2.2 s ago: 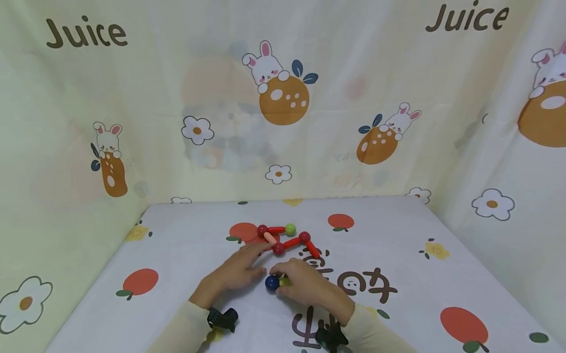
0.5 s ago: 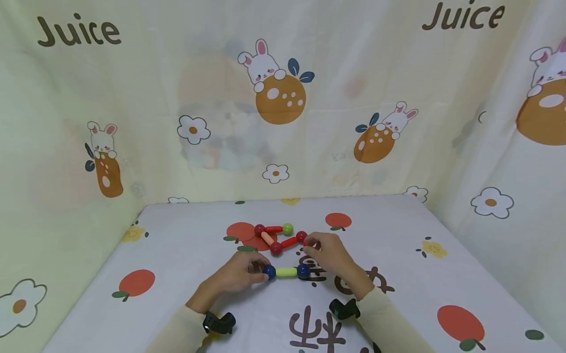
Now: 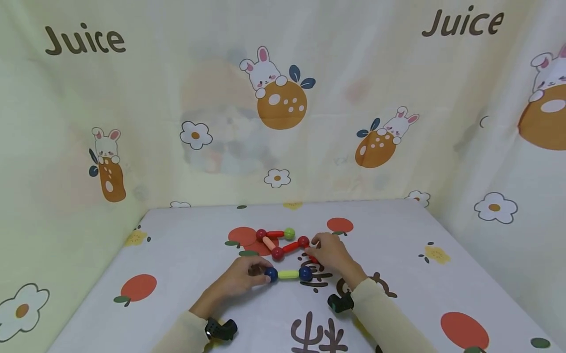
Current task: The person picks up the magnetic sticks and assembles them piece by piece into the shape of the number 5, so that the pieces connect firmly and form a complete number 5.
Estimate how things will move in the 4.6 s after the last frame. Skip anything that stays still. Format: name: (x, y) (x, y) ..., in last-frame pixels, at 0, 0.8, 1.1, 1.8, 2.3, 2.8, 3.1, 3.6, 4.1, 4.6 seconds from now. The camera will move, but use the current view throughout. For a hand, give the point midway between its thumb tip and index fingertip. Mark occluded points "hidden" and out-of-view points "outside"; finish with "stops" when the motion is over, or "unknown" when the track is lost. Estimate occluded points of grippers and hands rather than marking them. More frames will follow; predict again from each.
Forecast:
red magnetic stick: (313, 257) hidden hidden hidden hidden (339, 262) (337, 262) (326, 259) (320, 259) (315, 259)
red magnetic ball: (303, 241) (305, 242) (314, 242) (326, 244) stops
red magnetic stick: (291, 247) (293, 248) (302, 248) (313, 249) stops
red and pink magnetic chain with green ball: (268, 242) (271, 244) (279, 244) (290, 246) stops
right hand: (317, 245) (318, 249) (327, 249) (338, 250) (342, 251) (341, 252) (338, 250) (328, 246) (325, 246) (321, 246)

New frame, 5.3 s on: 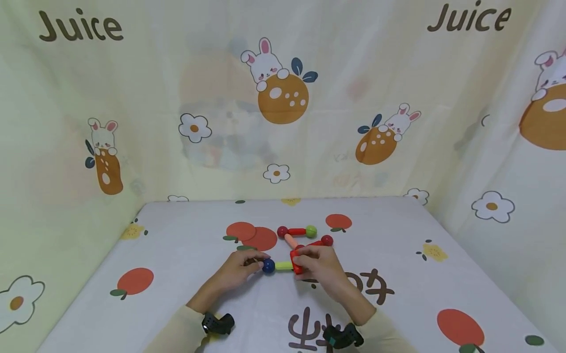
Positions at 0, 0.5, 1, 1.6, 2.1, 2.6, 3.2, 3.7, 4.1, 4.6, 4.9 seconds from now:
red magnetic stick: (296, 262) (285, 272) (275, 280) (270, 280) stops
right hand: (302, 251) (290, 261) (282, 272) (281, 272) (279, 274) (282, 272) (306, 250) (322, 243) (327, 240) (335, 235) (339, 233)

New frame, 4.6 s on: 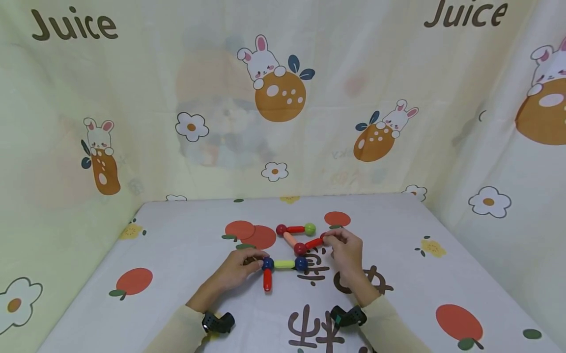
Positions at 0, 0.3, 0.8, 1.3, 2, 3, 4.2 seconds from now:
red magnetic ball: (325, 237) (325, 238) (325, 238) (326, 240) (339, 239) hidden hidden
red magnetic stick: (313, 243) (313, 243) (313, 243) (313, 245) (320, 243) (327, 249) (327, 249)
red and pink magnetic chain with green ball: (289, 238) (289, 238) (289, 238) (289, 239) (297, 234) (303, 234) (303, 234)
right hand: (334, 232) (338, 230) (334, 231) (330, 236) (337, 237) (349, 245) (337, 229)

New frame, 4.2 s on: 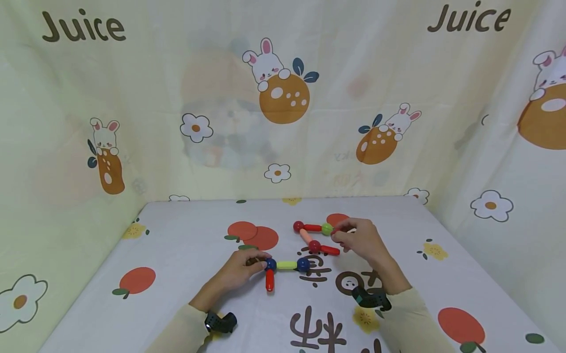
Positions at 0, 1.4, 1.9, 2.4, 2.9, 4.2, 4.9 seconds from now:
red magnetic ball: hidden (293, 258) (279, 280) (272, 293) (265, 296) stops
right hand: (340, 231) (299, 256) (286, 270) (278, 278) (275, 287) (275, 291) (277, 292)

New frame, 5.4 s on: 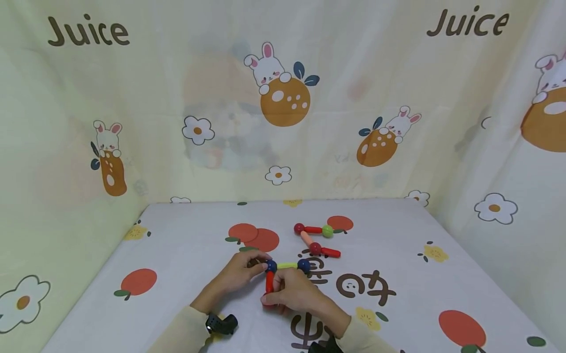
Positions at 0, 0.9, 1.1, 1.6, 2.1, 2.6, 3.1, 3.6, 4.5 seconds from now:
right hand: (278, 293) (277, 287) (278, 284) (298, 255) (316, 243) (325, 236) (328, 243) (328, 249) (330, 250)

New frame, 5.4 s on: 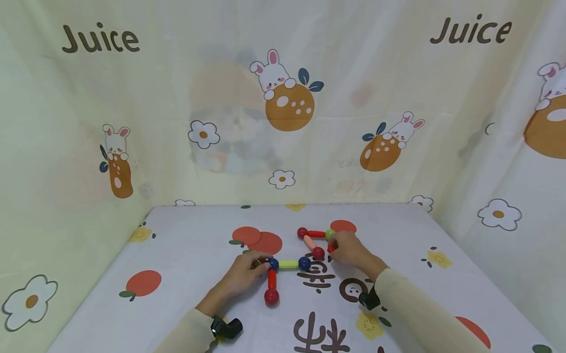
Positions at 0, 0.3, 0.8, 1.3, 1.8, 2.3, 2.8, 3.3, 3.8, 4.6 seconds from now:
red magnetic stick: (332, 249) (330, 246) (327, 242) (319, 240) (311, 247) (301, 260) (294, 276) (291, 289) (287, 295) (289, 296)
right hand: (336, 251) (336, 249) (331, 243) (324, 241) (314, 245) (304, 259) (300, 275) (296, 290) (294, 295) (296, 286)

